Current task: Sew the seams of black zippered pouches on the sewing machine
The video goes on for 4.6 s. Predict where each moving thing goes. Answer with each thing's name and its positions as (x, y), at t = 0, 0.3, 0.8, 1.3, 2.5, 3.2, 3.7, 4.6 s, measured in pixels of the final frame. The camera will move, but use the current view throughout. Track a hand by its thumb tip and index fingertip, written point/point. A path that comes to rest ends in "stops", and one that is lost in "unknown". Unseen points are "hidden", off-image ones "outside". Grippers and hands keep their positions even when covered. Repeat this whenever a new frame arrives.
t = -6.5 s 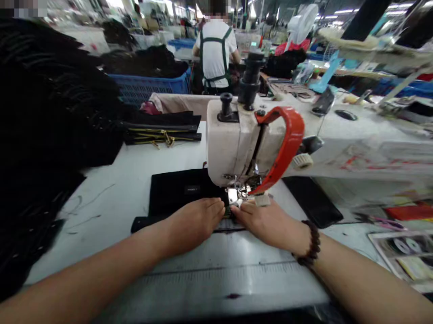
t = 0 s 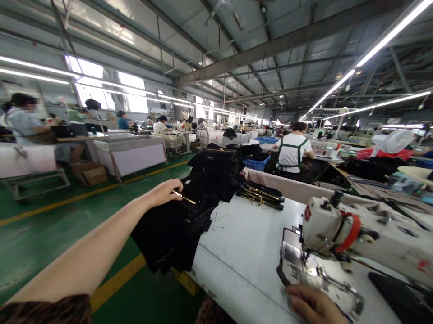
black zippered pouch: (169, 221) (165, 211) (222, 257) (312, 316) (290, 302) outside (309, 314) (300, 321)
left hand: (182, 199)/(180, 194) (177, 178)/(175, 179) (254, 211)/(247, 214) (304, 275)/(303, 247) (304, 247)/(282, 248) (312, 271)/(304, 269) (315, 277)/(298, 274) unknown
right hand: (286, 294)/(285, 296) (286, 294)/(285, 297) (289, 300)/(276, 261) (335, 295)/(302, 296) (344, 315)/outside (334, 290)/(329, 305) (344, 294)/(331, 299) (342, 292)/(334, 274)

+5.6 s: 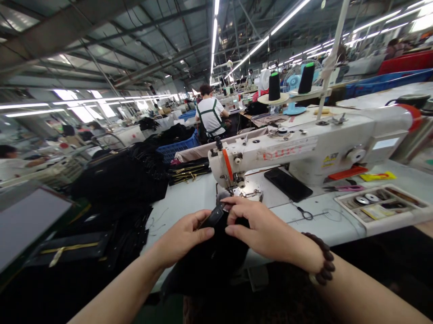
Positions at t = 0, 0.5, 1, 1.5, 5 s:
black zippered pouch: (208, 254) (207, 252) (214, 248) (211, 249) (193, 227)
left hand: (217, 230)/(222, 217) (212, 215)/(213, 213) (215, 219)/(216, 216) (213, 213)/(209, 226) (212, 191)/(203, 198)
right hand: (228, 226)/(229, 228) (224, 227)/(231, 232) (221, 217)/(225, 223) (222, 216)/(225, 222) (225, 213)/(221, 206)

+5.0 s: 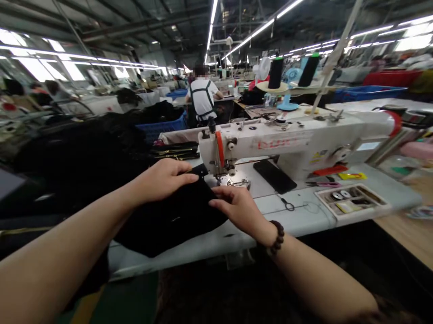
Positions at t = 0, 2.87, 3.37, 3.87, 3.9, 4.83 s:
black zippered pouch: (173, 214) (201, 197) stops
left hand: (199, 177)/(187, 183) (219, 177)/(223, 173) (220, 177)/(221, 174) unknown
right hand: (210, 201)/(206, 193) (225, 199)/(220, 197) (226, 201)/(220, 198) (225, 201)/(220, 199) (225, 201)/(220, 199) (226, 196)/(222, 197)

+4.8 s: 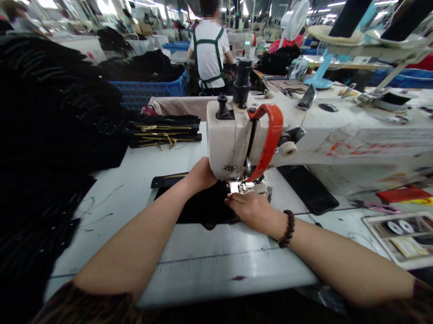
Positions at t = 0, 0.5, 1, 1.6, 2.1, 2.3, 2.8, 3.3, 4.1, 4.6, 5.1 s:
black zippered pouch: (200, 201) (202, 198) (202, 201) (193, 193) (192, 194) (192, 195) (192, 196) (191, 196) stops
right hand: (233, 206)/(226, 203) (235, 208)/(228, 208) (252, 222)/(235, 207) (240, 191)/(239, 187) (244, 230)/(236, 221) (241, 232)/(235, 222) (242, 238)/(239, 227) (238, 220)/(236, 216) (240, 228)/(237, 227) (247, 223)/(242, 221) (240, 229)/(233, 224)

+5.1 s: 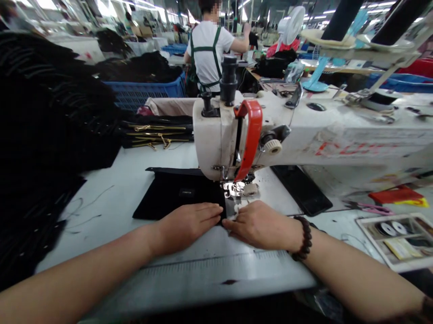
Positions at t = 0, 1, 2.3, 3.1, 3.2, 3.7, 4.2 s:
black zippered pouch: (183, 194) (183, 178) (172, 209) (199, 240) (199, 240) (197, 244) (199, 245)
left hand: (210, 226)/(220, 220) (212, 203)/(219, 199) (192, 191)/(204, 183) (212, 296)/(223, 261) (209, 318)/(223, 268) (193, 286)/(202, 265) (212, 309)/(231, 286)
right hand: (232, 232)/(226, 227) (232, 209)/(221, 205) (232, 209)/(221, 202) (247, 228)/(239, 213) (252, 263)/(250, 256) (236, 299)/(229, 283) (242, 309)/(246, 313)

